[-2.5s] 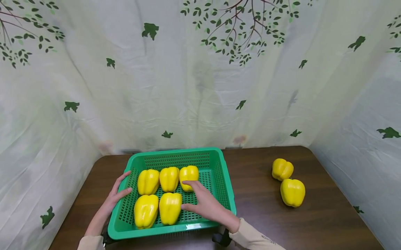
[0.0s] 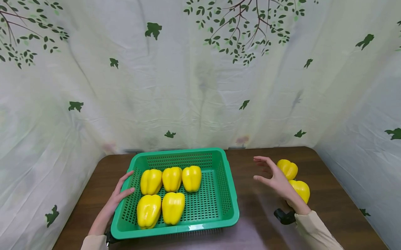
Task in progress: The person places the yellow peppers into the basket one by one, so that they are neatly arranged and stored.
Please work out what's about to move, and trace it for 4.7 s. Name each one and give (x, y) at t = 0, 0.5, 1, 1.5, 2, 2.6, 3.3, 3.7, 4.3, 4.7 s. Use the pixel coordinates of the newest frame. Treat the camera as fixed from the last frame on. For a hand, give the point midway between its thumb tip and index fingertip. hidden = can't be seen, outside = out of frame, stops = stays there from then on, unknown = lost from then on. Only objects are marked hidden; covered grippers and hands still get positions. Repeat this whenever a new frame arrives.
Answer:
yellow bell pepper: (288, 169) (288, 169) (288, 169) (288, 169) (286, 170) (286, 169) (279, 170) (274, 168) (263, 167) (256, 165)
right hand: (248, 167) (263, 165) (272, 165) (277, 166) (278, 168) (275, 169) (270, 168) (266, 166) (256, 165) (249, 165)

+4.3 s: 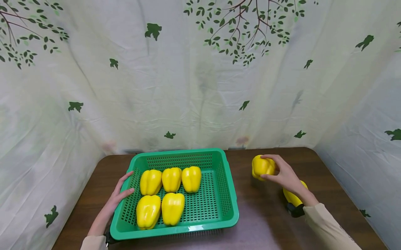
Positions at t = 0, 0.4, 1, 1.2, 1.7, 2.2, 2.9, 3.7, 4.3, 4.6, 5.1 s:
yellow bell pepper: (263, 167) (255, 166) (241, 168) (236, 171) (225, 179) (214, 188) (200, 199) (195, 205) (192, 207) stops
right hand: (255, 166) (249, 166) (234, 169) (229, 172) (217, 181) (206, 189) (190, 199) (185, 204) (187, 207) (187, 207) (192, 199)

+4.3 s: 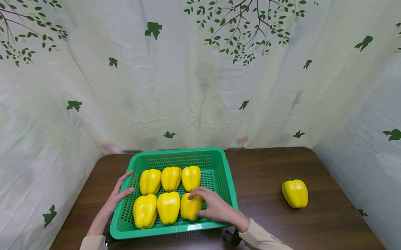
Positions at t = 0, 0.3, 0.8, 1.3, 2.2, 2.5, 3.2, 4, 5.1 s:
yellow bell pepper: (295, 193) (295, 193) (295, 193) (295, 193) (295, 193) (295, 193) (295, 193) (295, 193) (273, 188)
right hand: (186, 207) (186, 206) (192, 198) (207, 187) (240, 174) (248, 171) (266, 171) (279, 183) (261, 181)

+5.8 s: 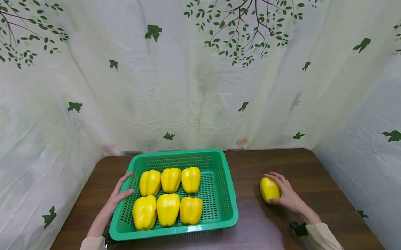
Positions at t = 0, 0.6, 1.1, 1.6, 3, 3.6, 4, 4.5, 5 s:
yellow bell pepper: (270, 190) (268, 187) (256, 181) (244, 176) (215, 183) (210, 188) (208, 191) stops
right hand: (260, 187) (258, 185) (248, 178) (236, 173) (207, 180) (202, 186) (200, 188) stops

